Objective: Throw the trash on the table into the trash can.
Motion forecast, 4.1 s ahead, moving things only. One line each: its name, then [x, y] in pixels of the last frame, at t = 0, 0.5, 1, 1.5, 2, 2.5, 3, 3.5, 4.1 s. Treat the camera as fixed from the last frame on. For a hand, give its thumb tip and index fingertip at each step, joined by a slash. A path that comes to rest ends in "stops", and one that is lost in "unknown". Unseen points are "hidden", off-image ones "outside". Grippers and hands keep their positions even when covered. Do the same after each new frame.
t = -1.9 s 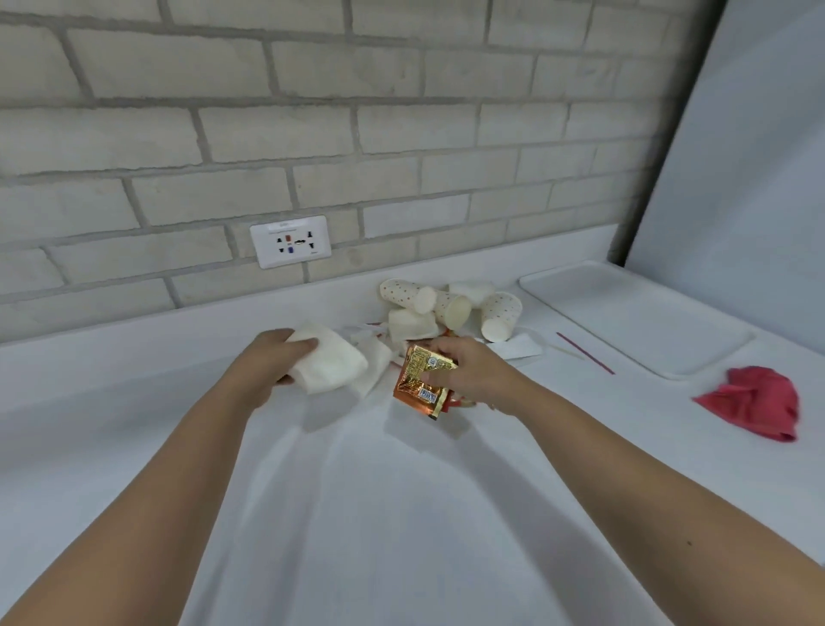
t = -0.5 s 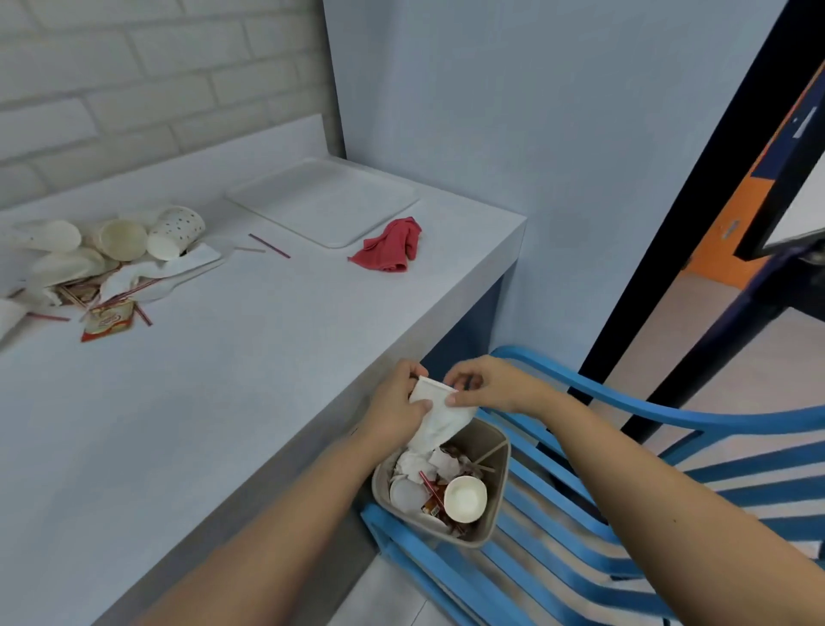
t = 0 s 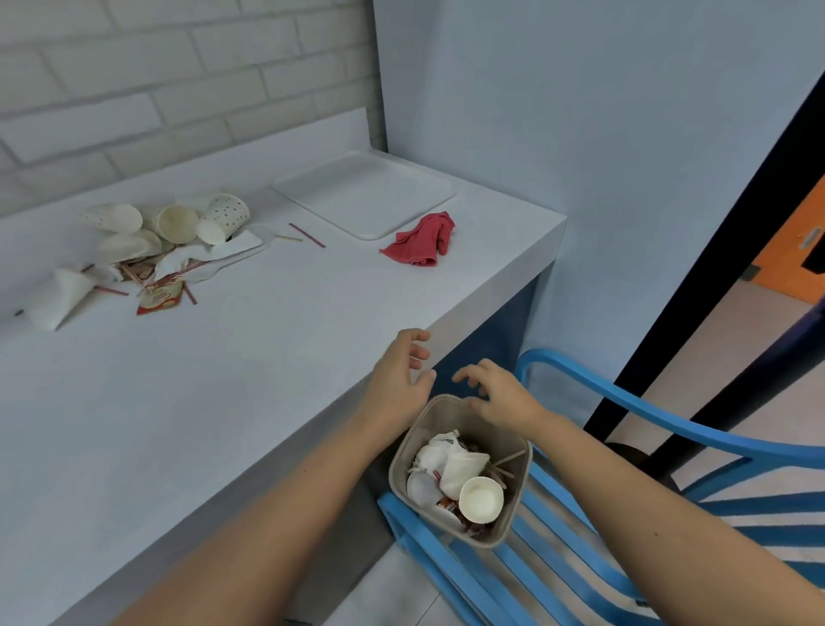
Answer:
white paper napkin: [206, 253] [206, 253] [206, 253] [206, 253] [175, 232] [51, 189] [39, 189] [77, 181] [244, 198]
white plastic fork with red stirrers: [206, 271] [206, 271] [206, 271] [206, 271] [206, 271] [178, 264] [173, 259] [204, 266] [347, 267]
left hand: [433, 366]/[429, 332] [301, 294]/[298, 270] [149, 294]/[156, 290] [164, 254]/[168, 236] [157, 245]/[164, 248] [67, 226]/[74, 227] [55, 231]/[59, 233] [91, 224]/[101, 228] [262, 242]/[268, 252]
right hand: [463, 397]/[451, 375] [350, 313]/[343, 310] [235, 280]/[232, 281] [218, 264]/[213, 269] [229, 266]/[217, 261] [166, 264]/[187, 272] [187, 275]/[190, 276] [213, 270]/[213, 272] [333, 275]/[333, 279]

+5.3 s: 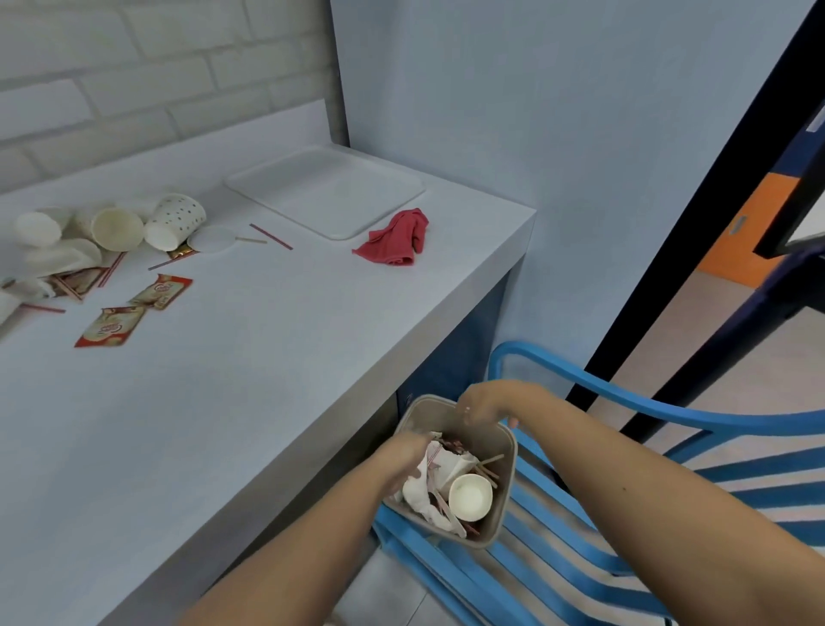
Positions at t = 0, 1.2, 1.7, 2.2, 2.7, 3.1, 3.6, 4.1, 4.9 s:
flattened white paper cup: [6, 307] [6, 307] [6, 307] [6, 307] outside outside outside [79, 256] [433, 409]
red and gold creamer sachet: [111, 325] [111, 325] [117, 318] outside outside outside outside [16, 270] [404, 386]
red and gold creamer sachet: [161, 290] [161, 290] [170, 297] [163, 300] [62, 317] [66, 321] [114, 306] [233, 274] [528, 397]
left hand: [431, 431]/[425, 436] [105, 311]/[84, 303] [125, 321]/[111, 318] outside outside outside outside [33, 262]/[15, 248] [403, 381]/[400, 366]
right hand: [475, 424]/[469, 421] [190, 287]/[203, 289] [139, 301]/[165, 265] [133, 300]/[143, 288] [21, 313]/[20, 301] [18, 316]/[30, 303] [78, 304]/[64, 286] [189, 281]/[191, 262] [513, 408]/[514, 399]

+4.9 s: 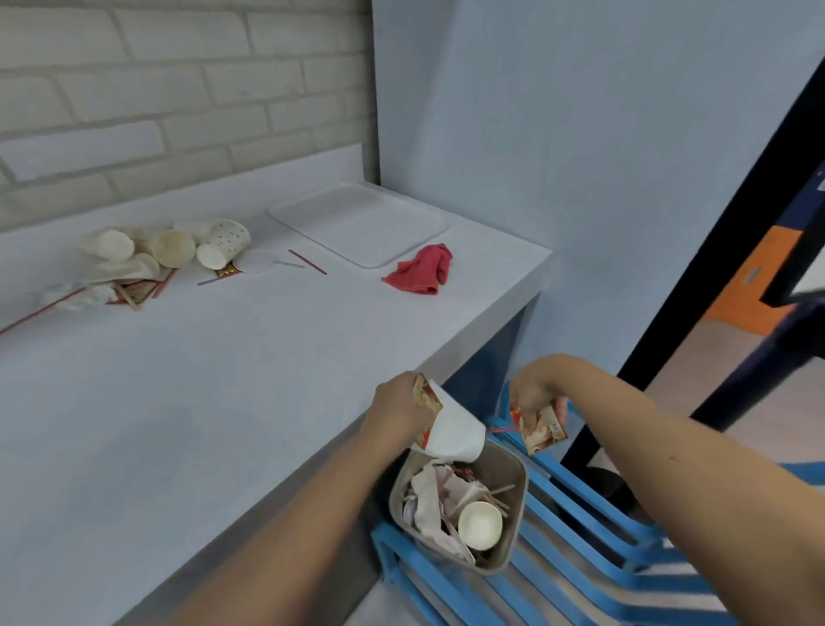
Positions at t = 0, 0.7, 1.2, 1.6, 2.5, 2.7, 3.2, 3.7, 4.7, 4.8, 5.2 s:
flattened white paper cup: [452, 428] [439, 496] stops
red and gold creamer sachet: [541, 426] [470, 465] stops
polka-dot paper cup: [108, 244] [108, 244] [108, 244] [108, 244] [108, 244] [108, 244] [113, 242] [74, 228] [337, 269] [380, 281] [470, 342]
polka-dot paper cup: [223, 244] [223, 244] [223, 244] [223, 244] [223, 244] [219, 243] [216, 248] [204, 235] [421, 319] [449, 337] [501, 396]
left hand: [427, 400]/[424, 386] [442, 472]/[433, 447] [436, 401]/[436, 390] [323, 310]/[328, 306] [99, 278]/[95, 272] [107, 253]/[87, 252] [110, 216]/[81, 248] [101, 225]/[62, 239] [359, 274]/[311, 242] [401, 290]/[356, 258] [490, 344]/[444, 324]
right hand: [528, 433]/[529, 425] [491, 441]/[479, 421] [464, 412]/[463, 406] [356, 350]/[372, 350] [206, 251]/[218, 247] [203, 232]/[225, 222] [186, 238]/[221, 216] [184, 244]/[214, 207] [411, 336]/[411, 283] [441, 358]/[436, 300] [485, 428]/[484, 358]

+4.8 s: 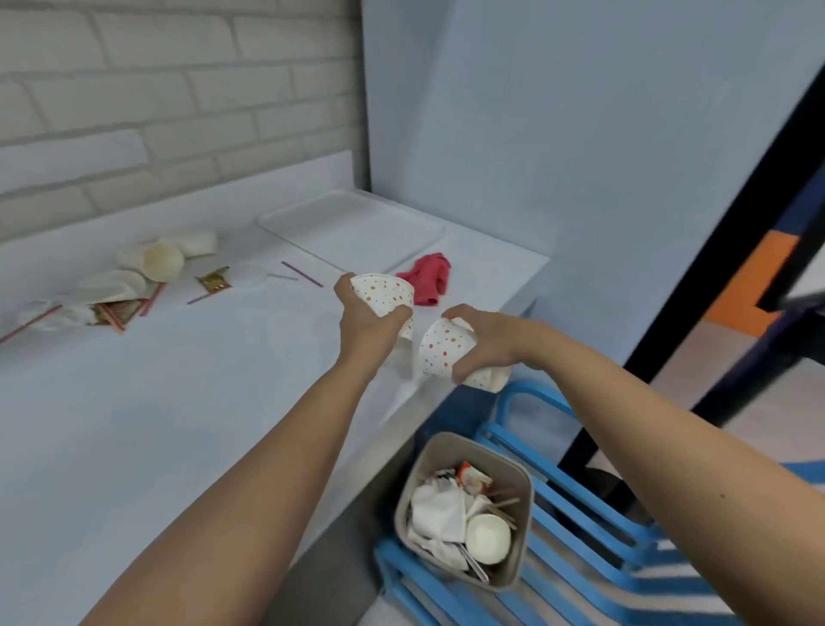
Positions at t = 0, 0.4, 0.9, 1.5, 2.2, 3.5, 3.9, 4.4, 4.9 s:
polka-dot paper cup: [385, 298] [475, 357] [493, 432] [491, 508] [487, 542] [488, 532] stops
polka-dot paper cup: [458, 354] [508, 411] [504, 458] [492, 517] [487, 546] [489, 534] stops
long red stirrer: [302, 274] [302, 274] [302, 274] [302, 274] [302, 274] [302, 274] [302, 274] [302, 274] [282, 277]
left hand: [407, 306]/[358, 273] [499, 359]/[450, 339] [498, 441]/[484, 437] [470, 482]/[474, 439] [456, 473]/[452, 428] [275, 333]/[283, 329] [124, 334]/[140, 335] [181, 290]/[191, 290] [222, 286]/[217, 275]
right hand: [451, 376]/[441, 315] [498, 447]/[492, 372] [497, 461]/[485, 417] [520, 485]/[498, 482] [500, 505]/[486, 498] [321, 350]/[333, 354] [225, 320]/[226, 320] [287, 280]/[288, 274] [282, 269]/[284, 276]

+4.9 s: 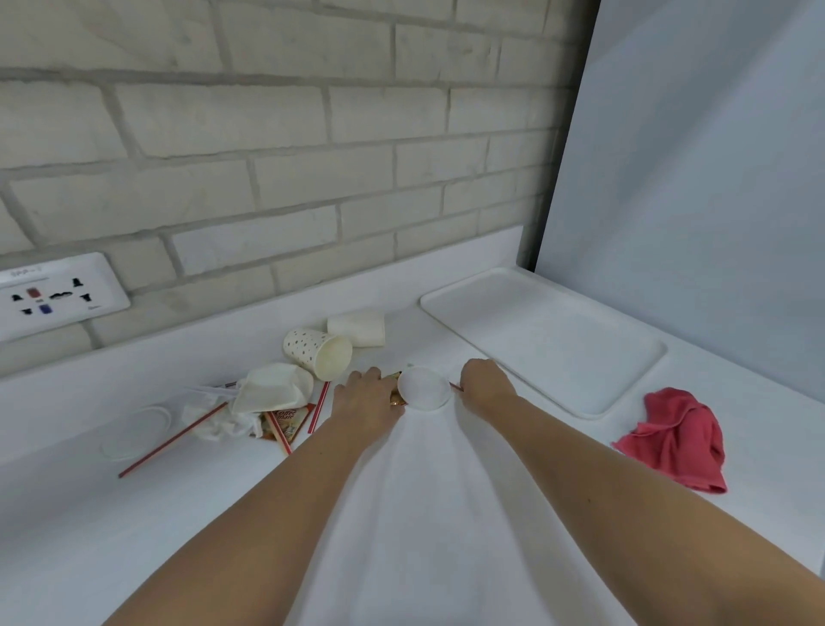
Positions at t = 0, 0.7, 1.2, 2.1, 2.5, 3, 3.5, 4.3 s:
small torn gold wrapper: [396, 394] [383, 418] hidden hidden hidden hidden outside outside
short red stirrer: hidden [383, 428] [402, 407] [391, 440] [621, 496] outside hidden hidden
long red stirrer: [458, 387] hidden hidden hidden [756, 534] outside outside outside
wooden stirrer: [458, 377] [445, 354] [411, 365] [447, 381] [676, 481] outside outside outside
round translucent plastic lid: [424, 387] [424, 387] [429, 431] [473, 446] [727, 585] outside hidden hidden
left hand: [400, 401]/[391, 380] [381, 434]/[372, 421] [381, 424]/[383, 429] [375, 454]/[384, 468] [599, 498]/[621, 530] outside outside outside
right hand: [471, 386]/[472, 394] [471, 382]/[467, 373] [399, 414]/[425, 396] [460, 427]/[464, 406] [672, 524]/[699, 541] outside outside outside

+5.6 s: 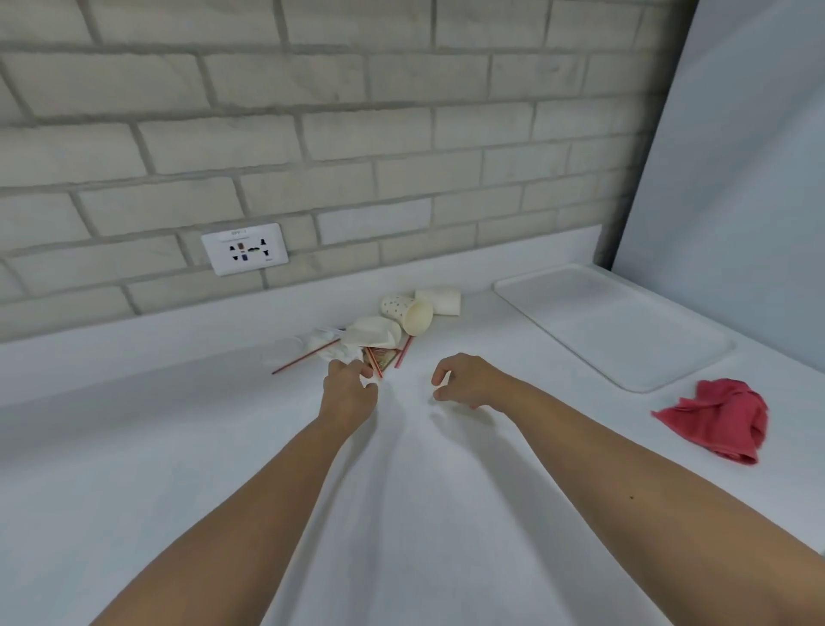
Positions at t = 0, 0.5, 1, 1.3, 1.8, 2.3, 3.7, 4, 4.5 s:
polka-dot paper cup: [407, 312] [407, 312] [407, 312] [407, 312] [413, 316] [422, 292] outside outside outside
crushed white paper cup: [371, 333] [369, 333] [362, 331] [394, 325] [456, 329] [500, 344] outside outside outside
left hand: [370, 385]/[369, 375] [347, 351]/[348, 337] [343, 330]/[351, 310] [364, 308]/[373, 298] [401, 311]/[398, 304] [402, 276]/[404, 271] outside outside outside
right hand: [434, 391]/[434, 383] [382, 352]/[381, 315] [378, 335]/[374, 317] [398, 320]/[405, 327] [463, 320]/[465, 320] [508, 337]/[516, 339] outside outside outside

